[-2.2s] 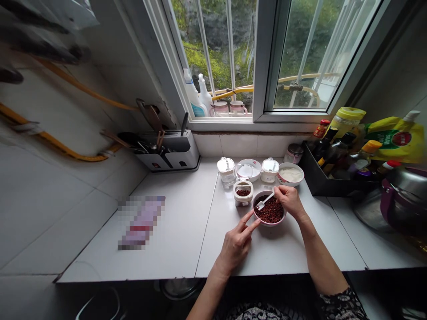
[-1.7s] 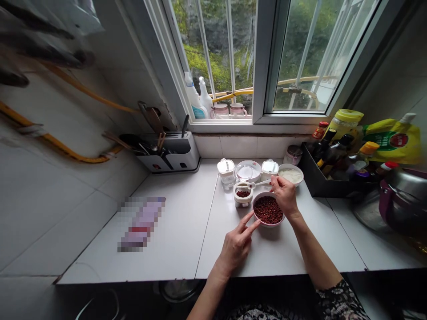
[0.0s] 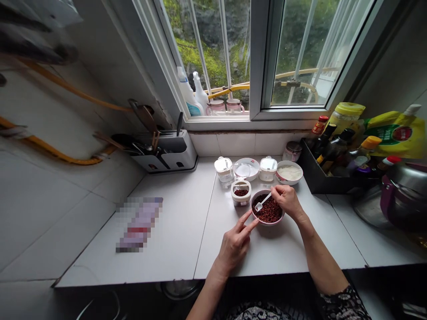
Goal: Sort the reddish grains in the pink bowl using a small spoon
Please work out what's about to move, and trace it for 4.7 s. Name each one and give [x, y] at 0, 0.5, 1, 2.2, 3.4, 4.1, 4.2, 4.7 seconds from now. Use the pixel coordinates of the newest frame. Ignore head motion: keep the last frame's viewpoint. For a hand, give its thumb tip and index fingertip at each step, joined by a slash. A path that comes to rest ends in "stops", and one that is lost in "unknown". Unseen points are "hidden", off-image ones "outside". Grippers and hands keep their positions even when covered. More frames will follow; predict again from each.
small white plastic spoon: [264, 202] [263, 187] [255, 185] [263, 199] [265, 192] [263, 201] stops
right hand: [270, 187]/[279, 199] [271, 177]/[271, 189] [267, 183]/[265, 191] [271, 185]/[276, 198] [276, 182]/[276, 192] [269, 187]/[276, 199] stops

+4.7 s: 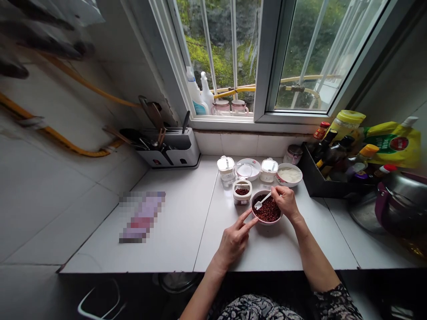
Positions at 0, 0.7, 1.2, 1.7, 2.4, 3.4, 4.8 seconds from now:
small white plastic spoon: [264, 200] [263, 204] [263, 203] [264, 202] [250, 185] [264, 200] [254, 184]
right hand: [271, 187]/[276, 199] [268, 190]/[275, 201] [270, 189]/[274, 200] [271, 188]/[276, 200] [258, 183]/[258, 190] [271, 187]/[273, 198] [264, 178]/[263, 188]

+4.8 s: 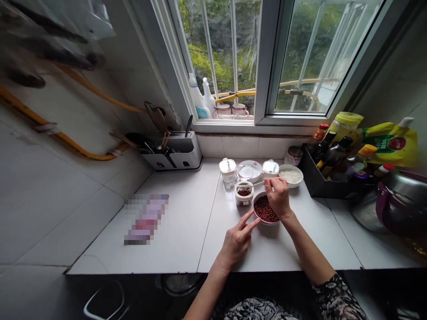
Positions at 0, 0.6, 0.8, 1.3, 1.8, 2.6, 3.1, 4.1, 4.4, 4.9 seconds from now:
small white plastic spoon: [256, 185] [265, 199] [263, 201] [265, 201] [266, 195] [269, 188] [264, 203] stops
right hand: [265, 179]/[264, 189] [272, 186]/[272, 196] [267, 188]/[268, 198] [272, 186]/[276, 198] [274, 180]/[275, 194] [279, 180]/[277, 190] [267, 188]/[270, 199] stops

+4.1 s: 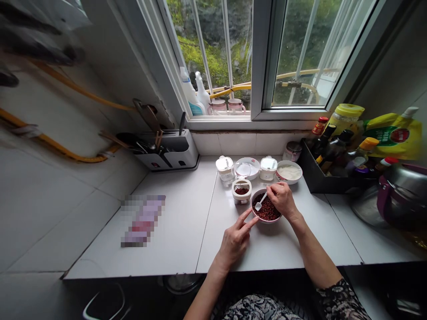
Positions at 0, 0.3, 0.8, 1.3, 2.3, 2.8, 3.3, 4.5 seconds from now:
small white plastic spoon: [262, 201] [261, 204] [264, 201] [265, 200] [265, 185] [259, 182] [264, 202] [265, 200]
right hand: [266, 186]/[270, 196] [264, 188]/[269, 199] [267, 186]/[272, 197] [268, 186]/[273, 197] [274, 175]/[273, 186] [270, 177]/[268, 186] [266, 188]/[270, 199] [270, 185]/[277, 197]

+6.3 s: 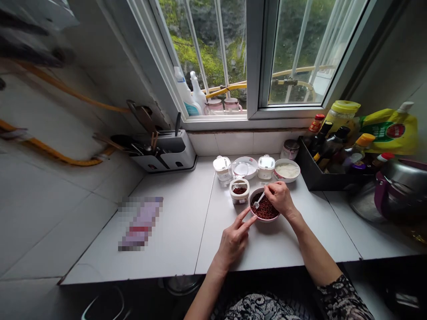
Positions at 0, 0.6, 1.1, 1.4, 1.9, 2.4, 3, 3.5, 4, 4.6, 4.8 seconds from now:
small white plastic spoon: [261, 199] [263, 198] [262, 197] [263, 189] [248, 185] [268, 198] [265, 200] [263, 201] [264, 197] [263, 185] [255, 181]
right hand: [264, 186]/[267, 196] [267, 184]/[270, 195] [268, 183]/[272, 195] [272, 176]/[273, 188] [255, 178]/[255, 187] [272, 184]/[276, 195] [268, 186]/[273, 197] [267, 186]/[273, 197] [270, 182]/[275, 194] [271, 174]/[273, 188] [265, 172]/[264, 184]

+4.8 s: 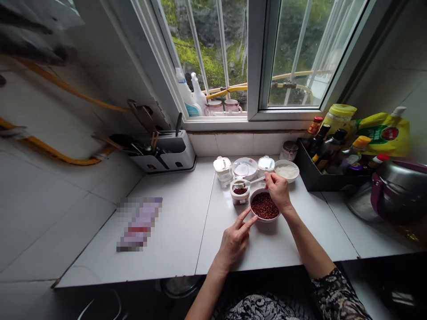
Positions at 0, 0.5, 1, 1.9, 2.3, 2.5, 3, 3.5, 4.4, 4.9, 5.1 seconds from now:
small white plastic spoon: [256, 181] [262, 187] [261, 199] [261, 185] [248, 188] [253, 184] [260, 199] [262, 197] [250, 184] [264, 194] [263, 200]
right hand: [265, 172]/[264, 184] [272, 177]/[270, 188] [264, 185]/[268, 196] [270, 174]/[271, 187] [254, 183]/[255, 190] [261, 181]/[260, 188] [263, 188]/[266, 197] [267, 184]/[272, 196] [257, 180]/[256, 188] [272, 181]/[273, 192] [266, 187]/[270, 197]

